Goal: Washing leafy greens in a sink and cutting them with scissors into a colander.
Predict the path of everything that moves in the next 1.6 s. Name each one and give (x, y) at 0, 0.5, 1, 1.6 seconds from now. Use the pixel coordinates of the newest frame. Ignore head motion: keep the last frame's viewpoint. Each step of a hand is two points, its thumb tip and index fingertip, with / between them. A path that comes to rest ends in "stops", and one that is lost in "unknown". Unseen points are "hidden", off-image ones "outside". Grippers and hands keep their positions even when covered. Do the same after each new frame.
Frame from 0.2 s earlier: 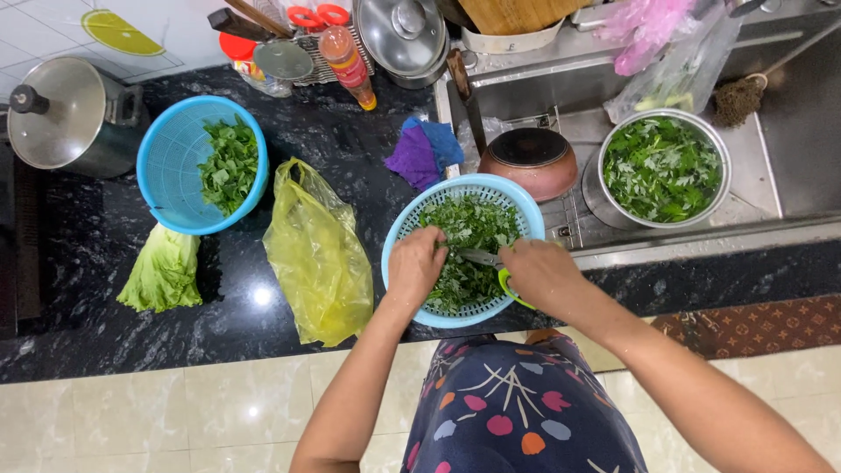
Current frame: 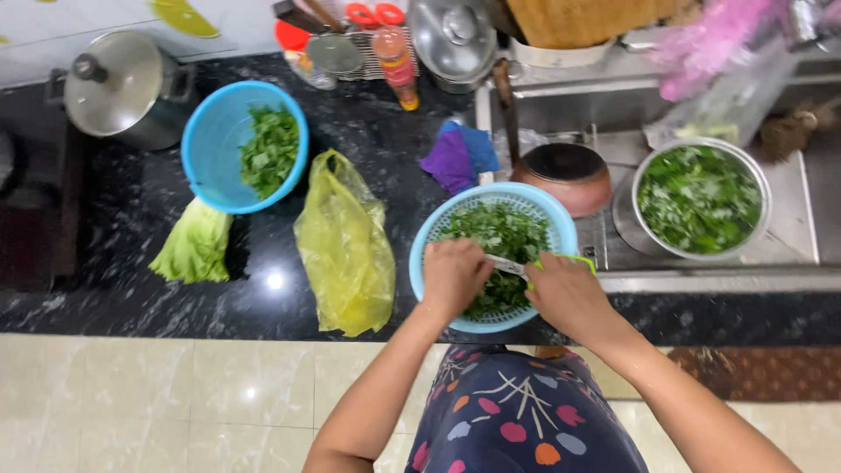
yellow plastic bag: (346, 248) (341, 241) (213, 281) (210, 245)
green-handled scissors: (524, 271) (527, 273) (523, 271) (540, 280)
left hand: (486, 267)/(482, 253) (363, 260)/(343, 245) (206, 308)/(187, 308) (341, 196)/(340, 185)
right hand: (529, 297)/(530, 276) (532, 287)/(530, 265) (529, 291)/(530, 268) (627, 298)/(614, 299)

